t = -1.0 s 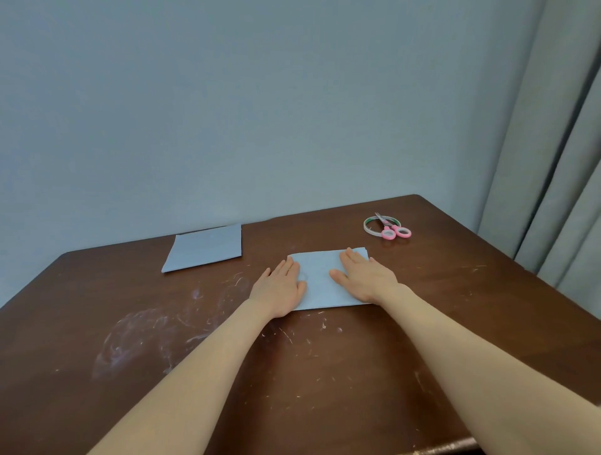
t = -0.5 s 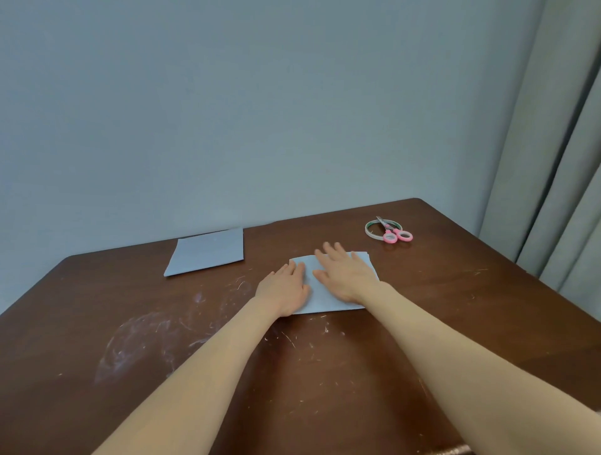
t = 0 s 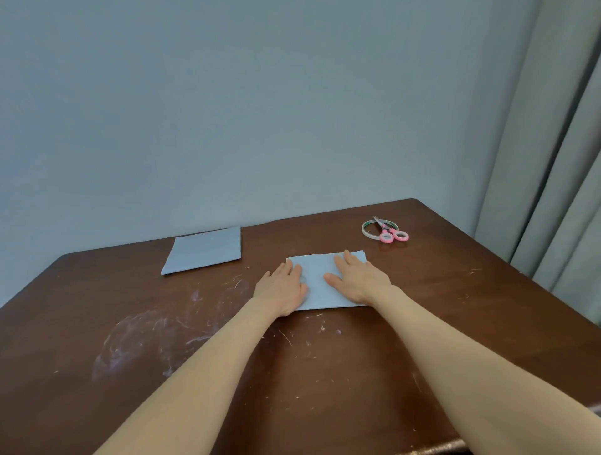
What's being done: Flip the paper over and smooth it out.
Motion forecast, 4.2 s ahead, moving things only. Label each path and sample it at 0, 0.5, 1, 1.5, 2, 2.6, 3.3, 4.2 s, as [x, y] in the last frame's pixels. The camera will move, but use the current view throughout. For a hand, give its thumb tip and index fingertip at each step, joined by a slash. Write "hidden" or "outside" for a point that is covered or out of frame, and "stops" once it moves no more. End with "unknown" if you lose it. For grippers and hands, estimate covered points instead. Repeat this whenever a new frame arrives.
light blue-gray paper sheet: [328, 281] [328, 281] [327, 280] [294, 260] [286, 236] stops
thin roll of tape: [380, 229] [380, 229] [380, 229] [380, 229] [380, 229] [380, 229] [378, 226] [351, 219]
pink-handled scissors: [390, 232] [390, 232] [390, 232] [390, 232] [390, 232] [390, 232] [387, 229] [380, 219]
left hand: [301, 279]/[298, 263] [300, 280]/[297, 264] [343, 287]/[335, 259] [313, 274]/[295, 250] [293, 244]/[287, 228] [292, 242]/[285, 226] [370, 238]/[381, 231] [336, 222]/[342, 226]
right hand: [327, 272]/[337, 253] [334, 271]/[357, 253] [338, 274]/[335, 260] [314, 265]/[312, 261] [298, 242]/[294, 230] [299, 242]/[293, 227] [385, 230]/[401, 228] [375, 219]/[386, 216]

